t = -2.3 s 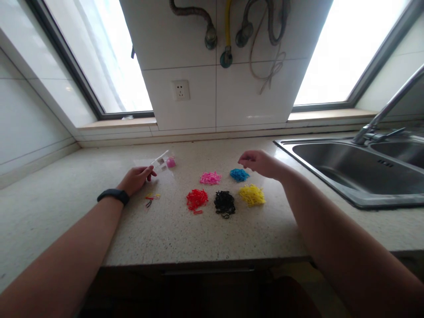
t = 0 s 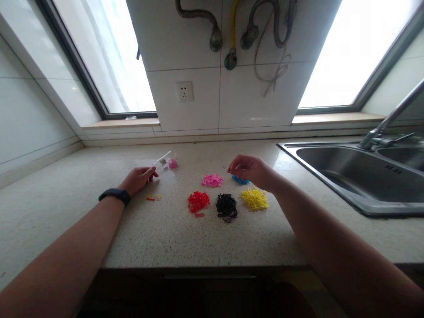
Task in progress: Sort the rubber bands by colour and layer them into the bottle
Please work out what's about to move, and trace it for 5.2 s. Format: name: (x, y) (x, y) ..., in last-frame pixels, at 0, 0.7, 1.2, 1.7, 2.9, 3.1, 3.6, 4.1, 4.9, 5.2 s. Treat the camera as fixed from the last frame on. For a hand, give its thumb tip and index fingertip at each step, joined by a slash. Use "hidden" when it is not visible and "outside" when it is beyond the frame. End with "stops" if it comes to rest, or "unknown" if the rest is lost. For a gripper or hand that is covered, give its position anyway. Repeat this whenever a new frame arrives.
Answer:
black rubber band: (229, 172) (230, 170) (226, 175) (220, 188) (217, 172) (219, 175) (220, 177) (221, 203) hidden hidden
left hand: (157, 168)/(158, 177) (160, 170)/(160, 177) (205, 180)/(206, 175) (217, 194)/(221, 188) (214, 175)/(210, 179) (214, 178)/(213, 180) (219, 182)/(216, 183) (218, 208)/(218, 208) (188, 173)/(187, 177) (157, 164)/(158, 167)
right hand: (229, 172)/(233, 171) (236, 174)/(245, 171) (232, 180)/(240, 177) (227, 192)/(233, 187) (235, 182)/(239, 178) (235, 182)/(239, 178) (236, 181)/(239, 175) (235, 181)/(237, 176) (243, 168)/(242, 165) (241, 172)/(244, 169)

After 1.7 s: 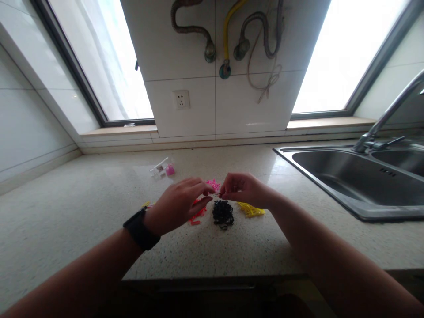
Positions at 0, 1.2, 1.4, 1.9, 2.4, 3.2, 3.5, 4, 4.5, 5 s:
black rubber band: (215, 195) (212, 179) (214, 182) (215, 184) (217, 210) hidden hidden hidden hidden hidden
pink rubber band: hidden hidden hidden hidden hidden (232, 174) (234, 177) (232, 180) (217, 181) (214, 180)
left hand: (211, 201)/(215, 195) (207, 182)/(204, 186) (208, 185)/(207, 188) (213, 190)/(210, 190) (214, 215)/(213, 215) (183, 180)/(183, 184) (153, 171)/(155, 174) (155, 175)/(156, 180) (157, 176)/(156, 180) (158, 177)/(157, 182)
right hand: (222, 199)/(227, 194) (229, 189)/(233, 184) (229, 188)/(233, 184) (230, 187)/(233, 182) (229, 187)/(231, 183) (236, 175)/(236, 172) (234, 178)/(237, 175) (234, 181)/(239, 178) (219, 183)/(218, 183) (220, 181)/(214, 179)

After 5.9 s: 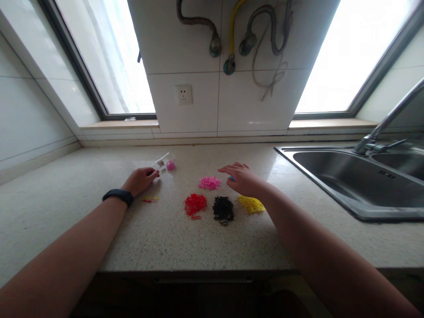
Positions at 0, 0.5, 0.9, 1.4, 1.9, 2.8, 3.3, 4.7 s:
yellow rubber band: (147, 198) (147, 198) (147, 198) (147, 198) (148, 197) (198, 179) (220, 180) (240, 198)
left hand: (160, 172)/(159, 177) (160, 174)/(158, 179) (159, 173)/(160, 177) (151, 187)/(151, 188) (149, 196)/(149, 197) (198, 175)/(200, 175) (214, 187)/(214, 182) (235, 204)/(234, 200)
right hand: (229, 180)/(218, 171) (255, 164)/(246, 162) (253, 167)/(247, 166) (253, 166)/(246, 165) (252, 166)/(247, 165) (250, 168)/(244, 166) (249, 168)/(243, 168) (246, 170)/(240, 170)

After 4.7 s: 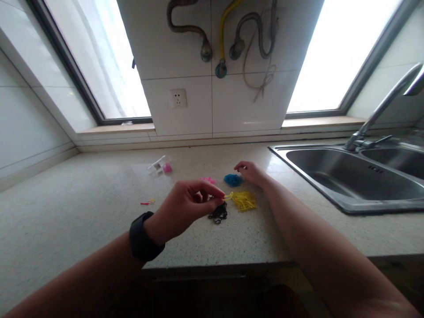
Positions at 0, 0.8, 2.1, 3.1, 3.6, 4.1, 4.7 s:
yellow rubber band: (229, 196) (244, 191) hidden hidden hidden hidden hidden
yellow rubber band: (152, 201) (152, 201) (152, 201) (152, 201) (152, 202) (153, 200) (167, 202)
left hand: (223, 202)/(223, 199) (242, 188)/(245, 189) unknown
right hand: (239, 170)/(234, 170) (237, 170)/(233, 171) (238, 170)/(234, 171) (196, 174)/(190, 174) (159, 206)/(154, 206) (165, 202)/(154, 202) (205, 183)/(195, 179)

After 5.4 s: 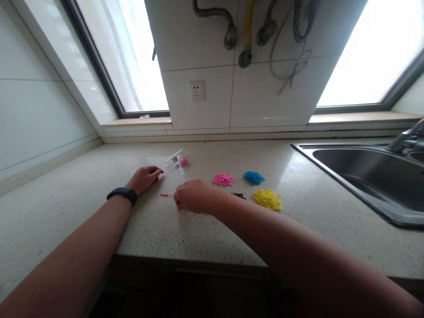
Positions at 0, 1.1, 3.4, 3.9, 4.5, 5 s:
yellow rubber band: (179, 204) (248, 173) (270, 194) hidden hidden hidden
red rubber band: (164, 195) (164, 195) (164, 195) (164, 195) (164, 196) (181, 192)
left hand: (163, 171)/(163, 174) (162, 172)/(163, 175) (164, 175)/(163, 176) (165, 175)/(164, 177) (165, 197)/(161, 197) (180, 195)/(176, 195)
right hand: (181, 205)/(181, 205) (249, 174)/(248, 177) (278, 197)/(269, 195) (267, 175)/(261, 175) stops

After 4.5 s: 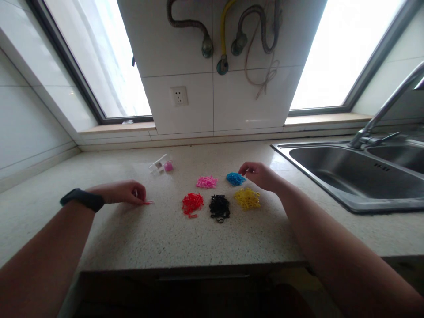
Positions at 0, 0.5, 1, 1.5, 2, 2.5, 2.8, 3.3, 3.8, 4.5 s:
red rubber band: (146, 203) (163, 198) (205, 189) (219, 187) (218, 189) (203, 197) (191, 196) hidden hidden hidden
left hand: (146, 204)/(143, 204) (159, 201)/(157, 201) (206, 193)/(202, 193) (215, 193)/(212, 201) (213, 192)/(211, 198) (200, 198)/(199, 201) (188, 196)/(188, 198) (181, 191)/(179, 193) (149, 180)/(149, 182) (150, 181)/(149, 183)

